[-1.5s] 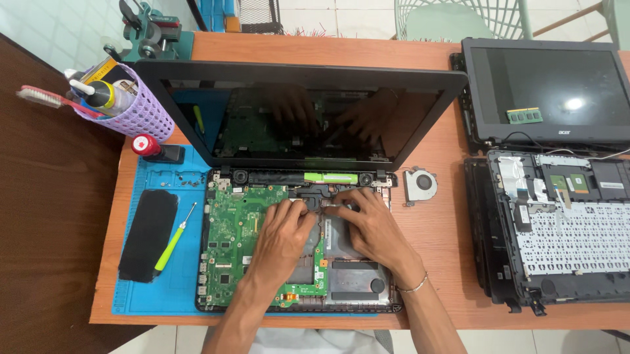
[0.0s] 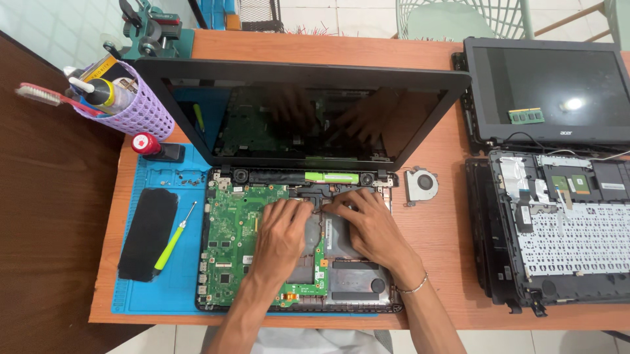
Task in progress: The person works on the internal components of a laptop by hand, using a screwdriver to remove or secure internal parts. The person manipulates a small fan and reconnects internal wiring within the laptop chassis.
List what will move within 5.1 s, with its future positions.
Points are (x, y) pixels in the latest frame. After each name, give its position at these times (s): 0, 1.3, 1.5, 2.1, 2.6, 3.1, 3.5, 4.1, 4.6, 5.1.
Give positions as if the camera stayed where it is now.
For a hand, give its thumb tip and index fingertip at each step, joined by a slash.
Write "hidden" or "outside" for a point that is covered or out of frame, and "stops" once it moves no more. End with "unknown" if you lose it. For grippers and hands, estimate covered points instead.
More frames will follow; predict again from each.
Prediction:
thin black antenna wire: (322, 208) (320, 209) (320, 209) (320, 213) (317, 214) (311, 208) (310, 206) stops
left hand: (298, 219)/(309, 207) (290, 223)/(304, 208) (290, 221)/(306, 206) (293, 219)/(303, 205) (292, 215)/(296, 204) (295, 206)/(300, 194) (297, 202)/(301, 191) (299, 203)/(297, 192) (287, 209)/(291, 202) (284, 210)/(289, 198)
right hand: (359, 228)/(326, 209) (358, 226)/(332, 209) (359, 228)/(330, 211) (358, 230)/(327, 215) (347, 233)/(319, 219) (337, 225)/(317, 208) (339, 222)/(314, 206) (332, 219)/(308, 205) stops

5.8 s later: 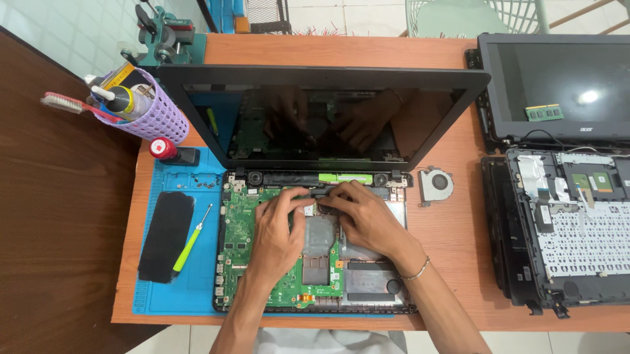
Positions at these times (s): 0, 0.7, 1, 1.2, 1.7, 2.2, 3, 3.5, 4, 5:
left hand: (300, 208)/(303, 192) (299, 209)/(302, 193) (301, 209)/(304, 194) (301, 211)/(306, 195) (308, 215)/(313, 192) (302, 218)/(311, 199) (301, 216)/(309, 202) (303, 220)/(309, 202) (303, 218)/(313, 202) (305, 230)/(310, 204)

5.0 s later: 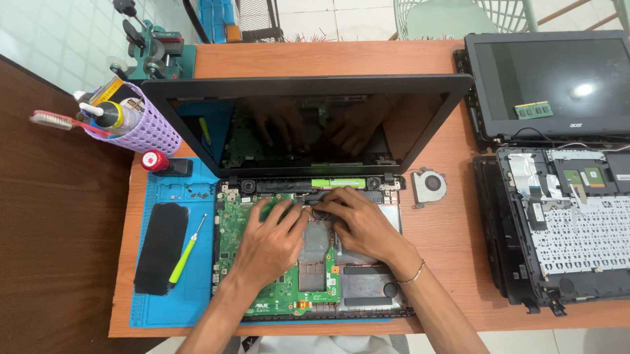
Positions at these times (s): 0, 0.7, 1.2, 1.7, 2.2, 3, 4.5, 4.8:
left hand: (299, 236)/(303, 210) (294, 226)/(302, 209) (304, 210)/(296, 207) stops
right hand: (342, 224)/(318, 207) (341, 225)/(318, 210) (343, 225)/(318, 210) (343, 225)/(318, 209) (343, 224)/(320, 208) (339, 224)/(319, 208) (317, 218)/(319, 208) (315, 216)/(317, 207)

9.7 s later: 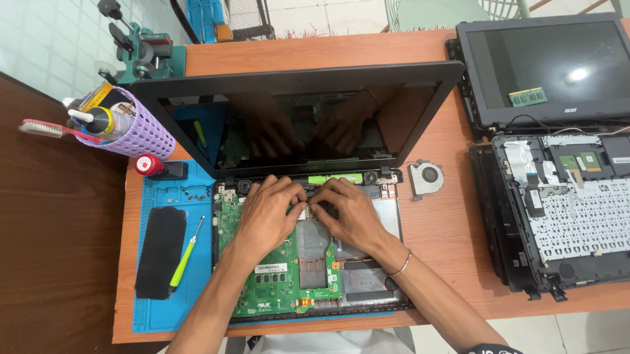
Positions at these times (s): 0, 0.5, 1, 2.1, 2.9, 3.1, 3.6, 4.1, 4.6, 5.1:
left hand: (303, 207)/(300, 203) (303, 206)/(300, 201) (301, 205)/(300, 201) (303, 206)/(299, 202) (293, 214)/(301, 204) (295, 220)/(301, 205) (295, 222)/(304, 206) (287, 231)/(301, 204) stops

